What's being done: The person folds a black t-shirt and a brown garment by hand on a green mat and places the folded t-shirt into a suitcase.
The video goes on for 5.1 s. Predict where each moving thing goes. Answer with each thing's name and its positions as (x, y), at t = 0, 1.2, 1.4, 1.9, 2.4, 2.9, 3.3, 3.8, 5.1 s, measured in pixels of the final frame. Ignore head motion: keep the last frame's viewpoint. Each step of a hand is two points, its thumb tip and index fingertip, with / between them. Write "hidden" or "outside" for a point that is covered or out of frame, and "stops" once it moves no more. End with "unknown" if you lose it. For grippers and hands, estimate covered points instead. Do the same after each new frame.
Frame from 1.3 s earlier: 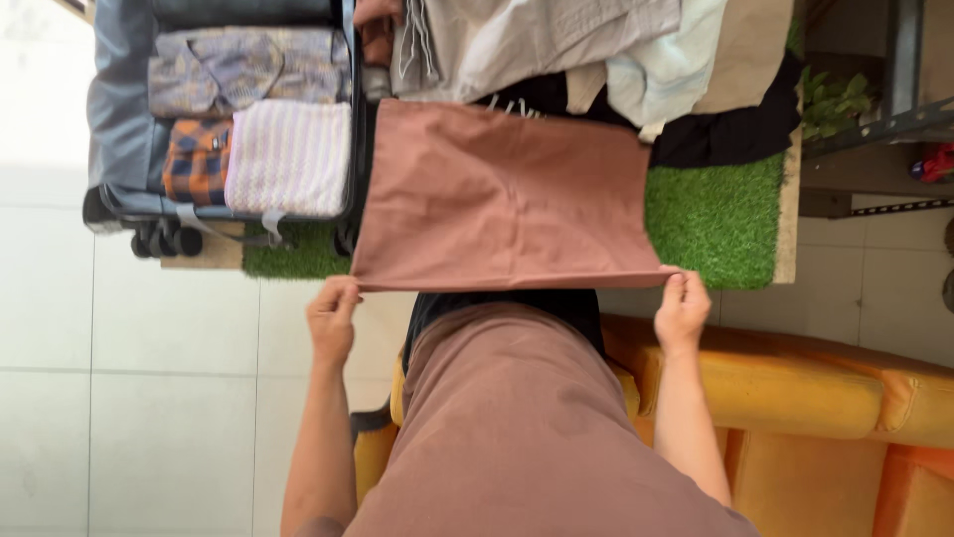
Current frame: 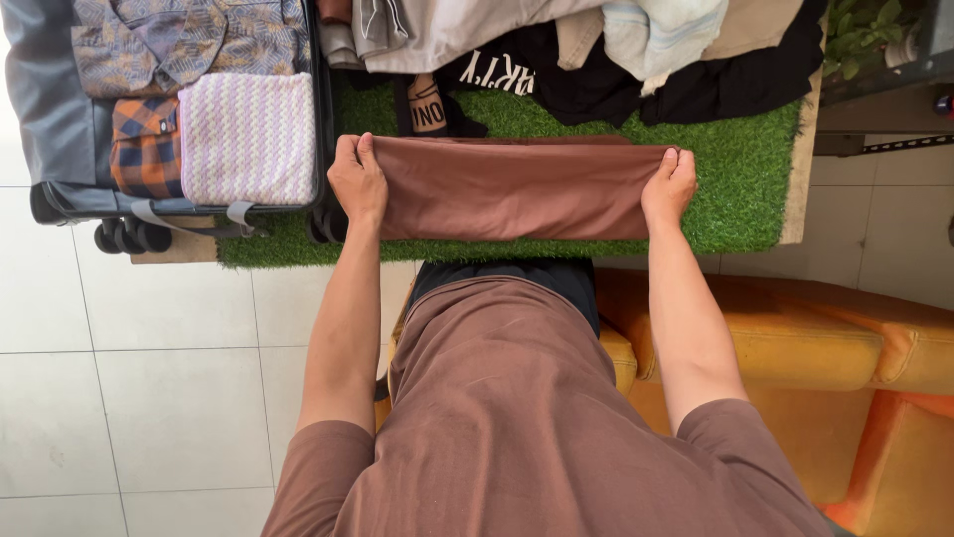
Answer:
left hand: (365, 134)/(365, 148) (500, 214)/(494, 172) (474, 207)/(468, 165) (440, 200)/(418, 154) (440, 202)/(418, 155) (450, 208)/(424, 160) (480, 241)/(473, 194) (436, 205)/(407, 166) (503, 194)/(498, 152)
right hand: (672, 150)/(668, 156) (534, 207)/(540, 174) (568, 198)/(584, 167) (617, 204)/(643, 177) (616, 204)/(643, 176) (593, 201)/(624, 172) (511, 227)/(527, 186) (579, 213)/(604, 184) (520, 184)/(528, 147)

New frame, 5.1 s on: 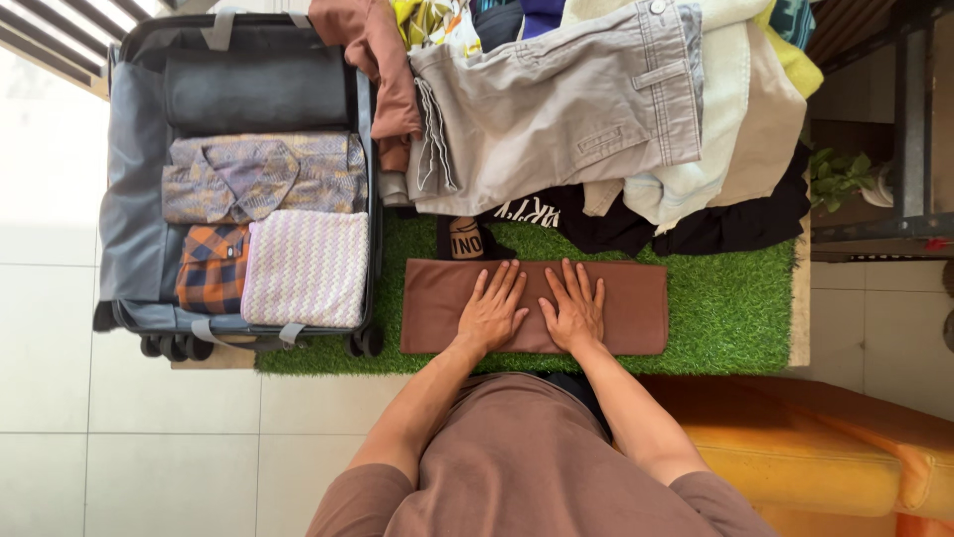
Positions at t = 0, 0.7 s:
left hand: (526, 311)/(522, 274) (475, 309)/(462, 270)
right hand: (541, 301)/(548, 268) (628, 308)/(649, 282)

